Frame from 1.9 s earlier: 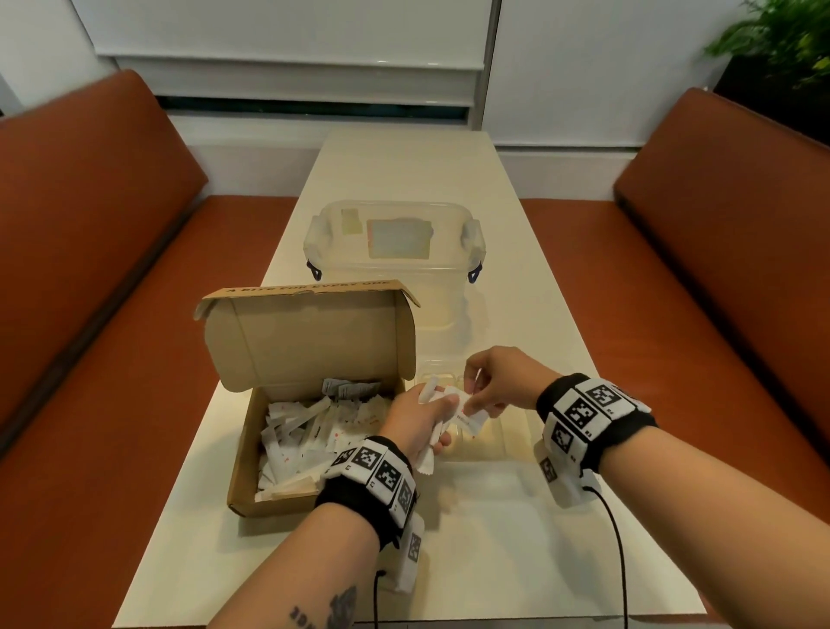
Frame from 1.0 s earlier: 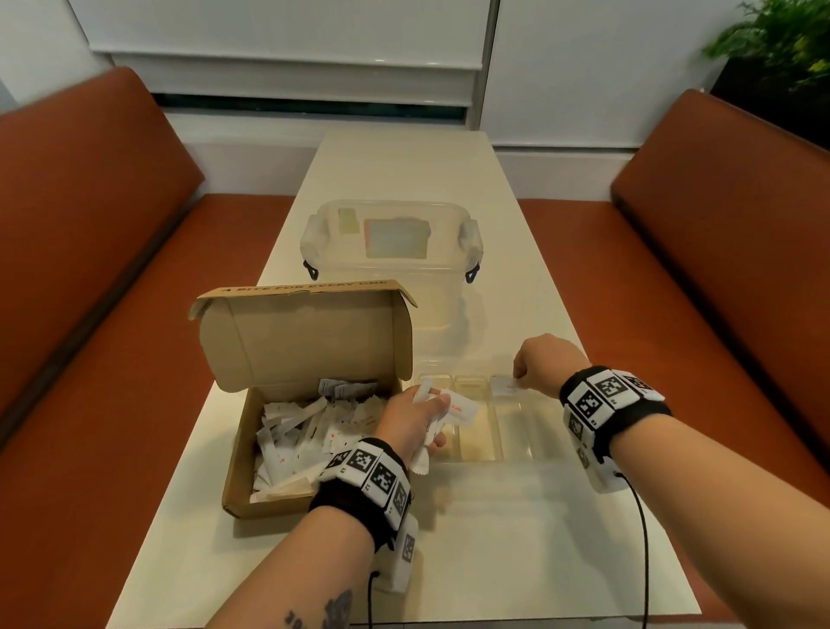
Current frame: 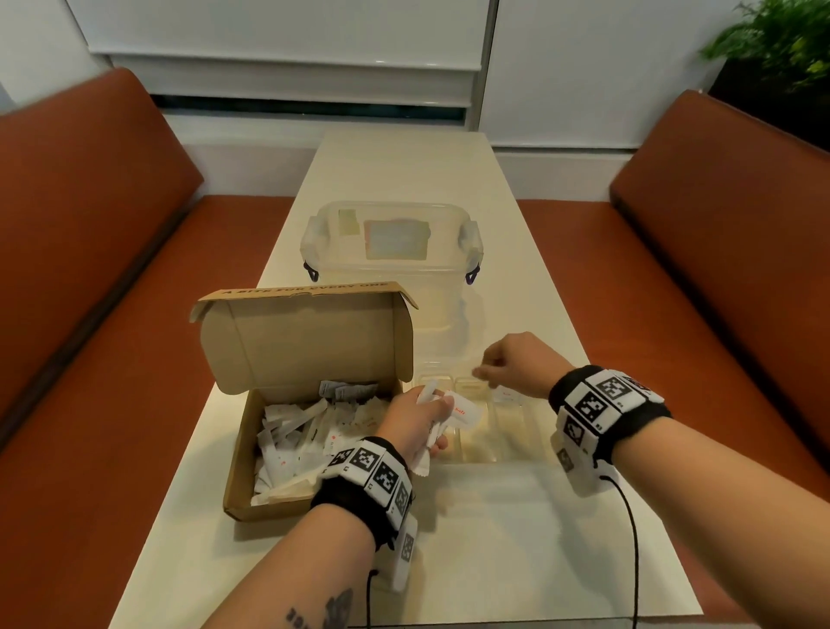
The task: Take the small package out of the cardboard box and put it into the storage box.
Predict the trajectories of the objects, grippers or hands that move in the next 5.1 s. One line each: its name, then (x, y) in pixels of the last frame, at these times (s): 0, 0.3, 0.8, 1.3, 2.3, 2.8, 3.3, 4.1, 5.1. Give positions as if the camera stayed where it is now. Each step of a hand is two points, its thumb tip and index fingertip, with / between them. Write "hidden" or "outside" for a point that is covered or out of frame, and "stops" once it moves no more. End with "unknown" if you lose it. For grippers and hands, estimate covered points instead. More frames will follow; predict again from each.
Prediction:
bunch of white packets: (434, 411) (437, 412) (434, 418) (433, 416) (431, 424) (405, 412) (421, 417) (409, 410) (385, 406)
small white sachet with red print: (462, 411) (470, 408) (509, 393) (500, 393) (507, 394) stops
thin white stick packet: hidden hidden hidden hidden (436, 386) (429, 392) (451, 431) (447, 418) (430, 422)
left hand: (449, 395)/(452, 401) (454, 400)/(456, 399) (449, 407)/(451, 406) (450, 406)/(452, 406) (450, 415)/(453, 408) (399, 369)/(419, 394) (437, 390)/(432, 403) (431, 410)/(429, 401) (406, 400)/(402, 394)
right hand: (473, 372)/(489, 383) (467, 404)/(472, 397) (519, 380)/(515, 382) (519, 380)/(513, 384) (454, 371)/(464, 364) (460, 405)/(471, 399) (430, 428)/(446, 406) (440, 402)/(445, 395) (443, 423)/(450, 419)

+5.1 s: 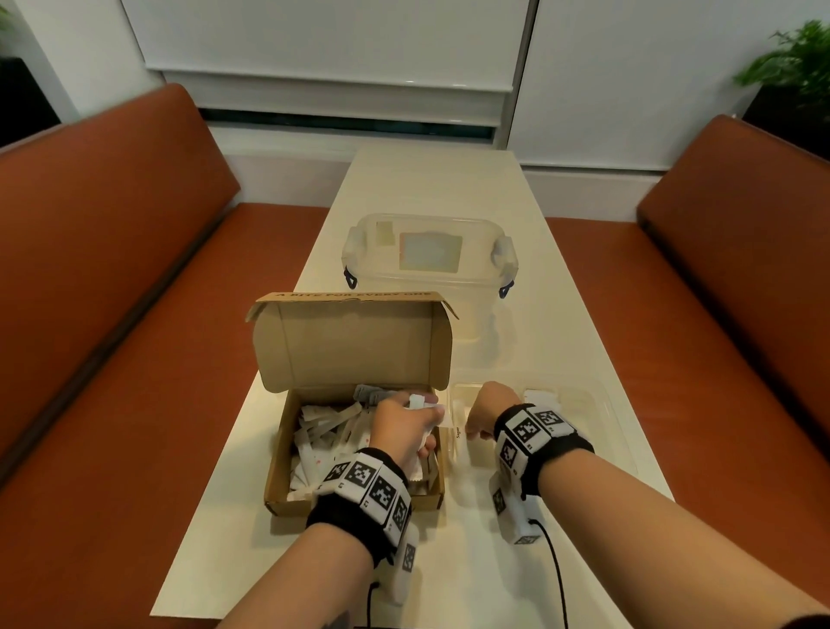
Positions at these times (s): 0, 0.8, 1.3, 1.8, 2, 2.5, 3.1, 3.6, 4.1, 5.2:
bunch of white packets: (419, 412) (436, 414) (430, 420) (448, 425) (451, 423) (485, 432) (494, 445) (494, 444) (493, 443) (462, 439)
small white sachet with red print: hidden hidden (453, 411) (474, 415) (487, 413) (546, 405) (536, 404) (534, 404) (534, 409) hidden
left hand: (440, 408)/(435, 402) (447, 405)/(449, 399) (450, 407)/(444, 401) (467, 408)/(474, 405) (474, 411)/(475, 405) (511, 451)/(504, 438) (511, 475)/(507, 455) (511, 474)/(504, 454) (511, 474)/(505, 456) (461, 386)/(484, 412)
right hand: (474, 433)/(481, 429) (463, 452)/(460, 416) (461, 391)/(465, 400) (481, 421)/(488, 409) (499, 416)/(505, 406) (567, 397)/(566, 396) (555, 400)/(546, 401) (557, 395)/(557, 410) (545, 397)/(539, 403) (468, 426)/(483, 416)

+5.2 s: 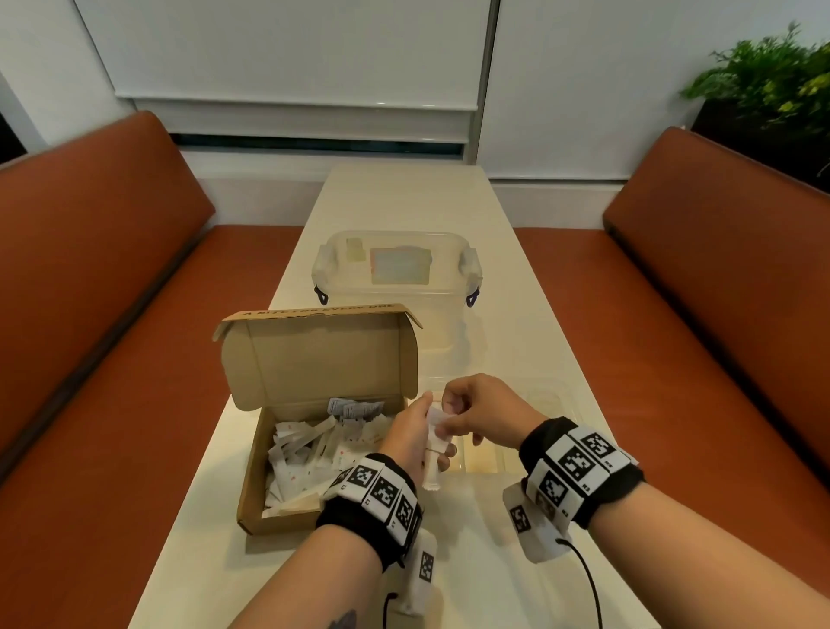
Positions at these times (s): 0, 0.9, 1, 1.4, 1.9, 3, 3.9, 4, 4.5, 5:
bunch of white packets: (433, 445) (428, 427) (428, 426) (426, 427) (430, 428) (424, 425) (425, 430) (425, 431) (424, 429) (426, 421)
small white sachet with dark print: (440, 419) (472, 402) stops
small white sachet: hidden hidden hidden hidden hidden (490, 382) (508, 409) (508, 410) hidden hidden
left hand: (430, 393)/(453, 417) (438, 419)/(435, 422) (438, 421)/(436, 423) (439, 427)/(441, 430) (433, 415)/(438, 424) (437, 422)/(445, 421) (431, 431)/(433, 428) (432, 432)/(433, 429) (431, 431)/(435, 430) (433, 440)/(441, 421)
right hand: (436, 432)/(450, 421) (479, 387)/(476, 389) (484, 385)/(478, 388) (493, 382)/(483, 383) (469, 384)/(473, 384) (497, 386)/(492, 368) (522, 405)/(516, 408) (524, 404)/(517, 408) (526, 401)/(519, 407) (451, 410)/(450, 404)

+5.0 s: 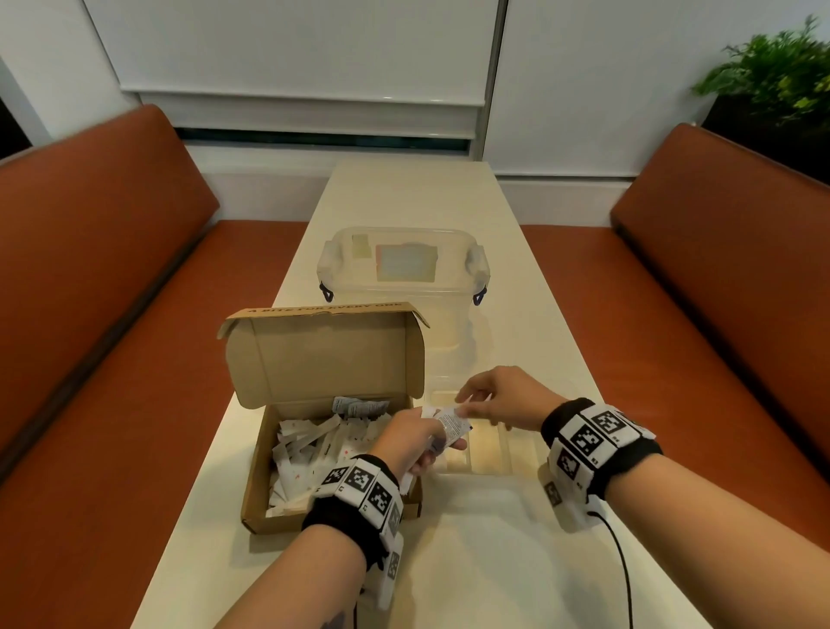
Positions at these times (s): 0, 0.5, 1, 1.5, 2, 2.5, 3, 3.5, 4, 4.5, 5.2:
bunch of white packets: (432, 421) (420, 411) (442, 413) (441, 419) (439, 422) (437, 450) (437, 433) hidden hidden hidden hidden
white sachet with green mark: (451, 423) (462, 410) (499, 413) (570, 438) (564, 461) stops
small white sachet with dark print: hidden hidden hidden hidden hidden hidden hidden (463, 431) (479, 403) (475, 406) (471, 410)
thin white stick packet: hidden hidden hidden hidden hidden hidden (451, 432) (470, 392) (485, 383) (466, 385) (457, 380)
left hand: (439, 441)/(447, 421) (447, 403)/(449, 421) (475, 424)/(470, 422) (464, 434)/(470, 437) (462, 438)/(465, 442) (438, 402)/(460, 425) (441, 420)/(459, 409) (458, 422)/(456, 413) (442, 436)/(443, 414) (414, 430)/(419, 412) (427, 419)/(418, 411)
right hand: (457, 410)/(456, 405) (477, 418)/(479, 412) (511, 409)/(511, 401) (584, 430)/(575, 424) (577, 438)/(568, 442) (503, 394)/(516, 407) (439, 442)/(448, 431) (455, 413)/(457, 403) (488, 393)/(488, 399) (482, 388)/(477, 391) (454, 383)/(472, 388)

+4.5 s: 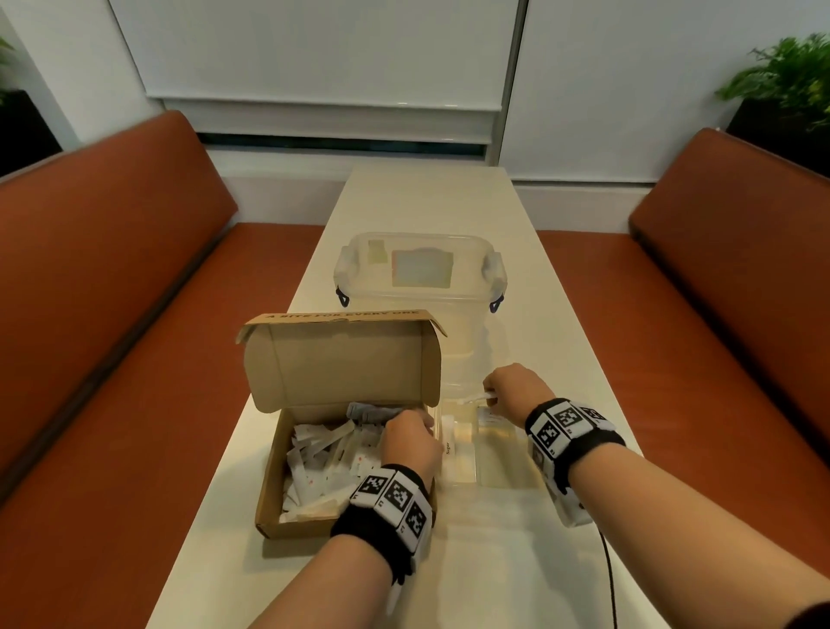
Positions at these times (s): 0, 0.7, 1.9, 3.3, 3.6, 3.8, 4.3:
thin white stick packet: (481, 394) (472, 388) (478, 409) (453, 450) stops
left hand: (428, 439)/(433, 420) (442, 428)/(432, 420) (483, 435)/(466, 412) (441, 459)/(432, 455) (442, 456)/(432, 450) (425, 424)/(408, 435) (370, 468)/(343, 434)
right hand: (497, 397)/(493, 400) (469, 392)/(487, 397) (476, 409)/(473, 412) (468, 458)/(459, 422) (465, 444)/(458, 422) (452, 441)/(458, 420) (384, 450)/(385, 434)

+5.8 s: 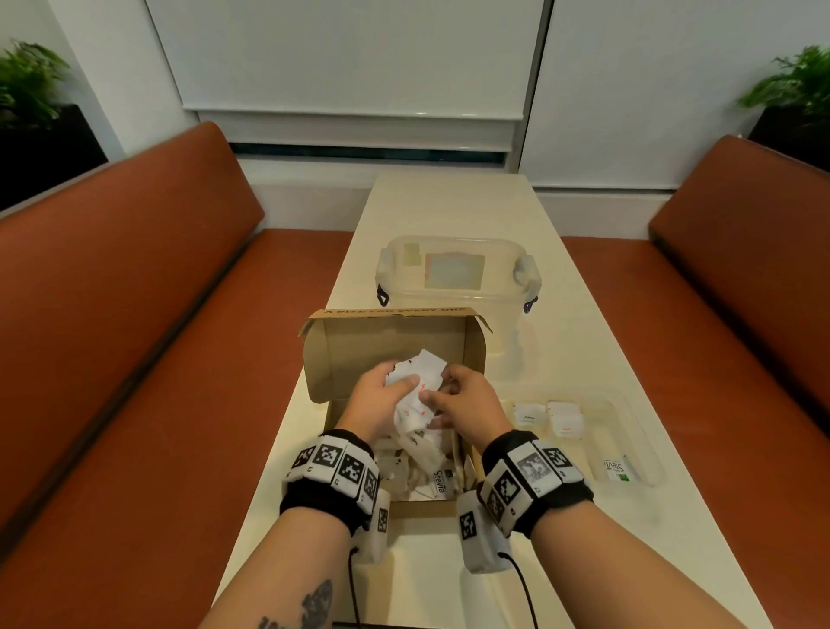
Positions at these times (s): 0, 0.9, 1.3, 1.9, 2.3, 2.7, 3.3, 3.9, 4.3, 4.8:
handful of white sachets: (418, 386) (365, 408) (403, 408) (448, 427) (465, 435) (462, 433) (459, 435) (462, 427) (467, 424) (453, 428)
thin white stick packet: hidden hidden (428, 395) (495, 417) (526, 421) (510, 421) (490, 438) hidden hidden hidden
thin white stick packet: hidden hidden hidden hidden hidden hidden hidden (473, 445) (489, 443) (514, 420)
left hand: (416, 375)/(412, 365) (365, 397)/(358, 394) (397, 391)/(408, 388) (458, 411)/(461, 415) (476, 420)/(474, 418) (472, 421)/(473, 420) (468, 423)/(471, 418) (483, 423)/(479, 415) (477, 403)/(466, 400) (453, 416)/(453, 411)
right hand: (420, 393)/(428, 386) (405, 436)/(411, 430) (417, 406)/(422, 412) (505, 428)/(510, 427) (538, 427)/(530, 410) (520, 417)/(518, 404) (501, 417)/(496, 412) (490, 402)/(492, 421) (486, 440)/(505, 418) (509, 428)/(522, 413)

